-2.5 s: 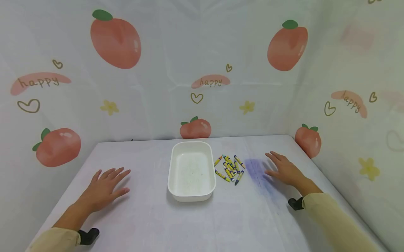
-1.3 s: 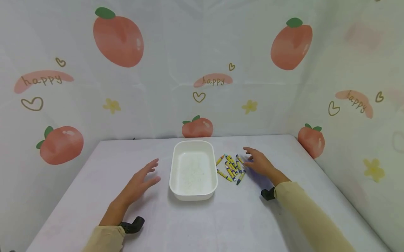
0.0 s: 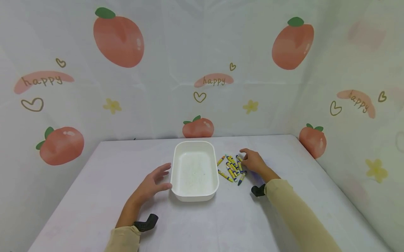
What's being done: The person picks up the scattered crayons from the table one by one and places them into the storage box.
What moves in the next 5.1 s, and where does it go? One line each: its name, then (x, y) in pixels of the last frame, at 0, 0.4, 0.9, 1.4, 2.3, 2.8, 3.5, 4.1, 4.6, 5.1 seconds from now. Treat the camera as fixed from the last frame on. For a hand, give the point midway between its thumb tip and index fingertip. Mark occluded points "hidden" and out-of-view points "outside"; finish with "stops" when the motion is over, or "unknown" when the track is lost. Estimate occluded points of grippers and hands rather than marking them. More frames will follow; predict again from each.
yellow-wrapped peach crayon: (241, 160) (238, 154) (229, 149) (215, 146) (195, 152) (191, 159) (190, 174) stops
right hand: (240, 158) (237, 154) (227, 149) (213, 147) (194, 154) (192, 158) (202, 148) (217, 153) (223, 162) (221, 173)

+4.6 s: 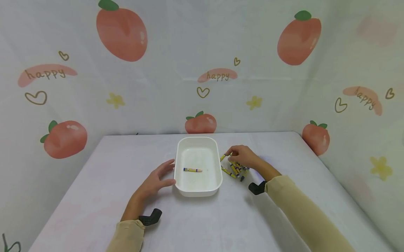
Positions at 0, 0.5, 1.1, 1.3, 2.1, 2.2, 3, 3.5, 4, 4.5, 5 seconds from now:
yellow crayon: (229, 172) (229, 172) (227, 171) (227, 171) (225, 153) (224, 152) (206, 153) (198, 158) (195, 163) (194, 168) (194, 168)
right hand: (226, 159) (223, 170) (222, 171) (222, 171) (221, 152) (219, 151) (200, 153) (193, 159) (191, 164) (191, 162) (196, 154)

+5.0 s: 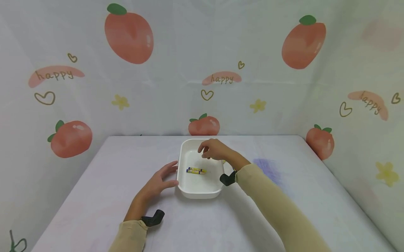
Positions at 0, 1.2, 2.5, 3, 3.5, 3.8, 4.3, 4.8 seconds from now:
yellow-wrapped dark-tipped crayon: (238, 173) (238, 173) (235, 175) (234, 175) (237, 162) (233, 157) (226, 151) (215, 148)
right hand: (199, 156) (227, 163) (236, 178) (234, 176) (232, 163) (230, 157) (222, 151) (212, 148)

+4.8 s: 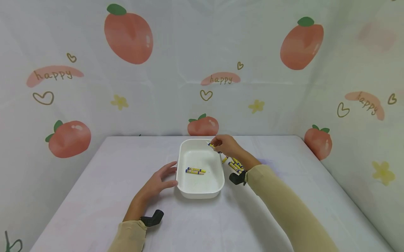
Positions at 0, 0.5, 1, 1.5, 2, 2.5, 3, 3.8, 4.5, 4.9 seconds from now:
yellow-wrapped dark-tipped crayon: (215, 148) (204, 152) (199, 160) (198, 165) stops
right hand: (211, 148) (201, 153) (196, 161) (194, 165) (195, 165) (208, 152) (222, 153) (233, 167) stops

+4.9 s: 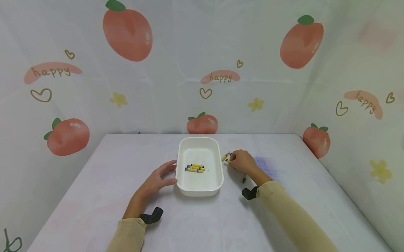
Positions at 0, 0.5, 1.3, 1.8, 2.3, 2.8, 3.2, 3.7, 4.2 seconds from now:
yellow-wrapped light-tipped crayon: (231, 163) (231, 159) (217, 145) (205, 147) (198, 155) (197, 160) (197, 163) stops
right hand: (230, 164) (226, 159) (213, 145) (199, 147) (193, 156) (192, 160) (192, 164) (193, 164) (196, 155)

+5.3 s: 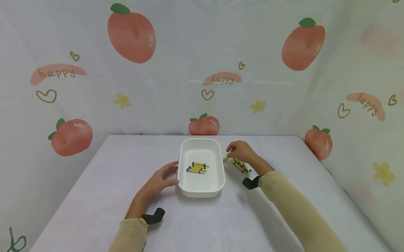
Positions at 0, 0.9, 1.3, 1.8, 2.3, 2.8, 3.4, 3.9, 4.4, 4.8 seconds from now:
dark green crayon: (247, 179) (247, 179) (249, 177) (248, 179) (244, 170) (235, 159) (221, 153) (209, 152) (201, 152) (199, 156)
right hand: (226, 155) (240, 172) (246, 177) (246, 181) (239, 170) (231, 157) (216, 152) (204, 151) (196, 153) (195, 156)

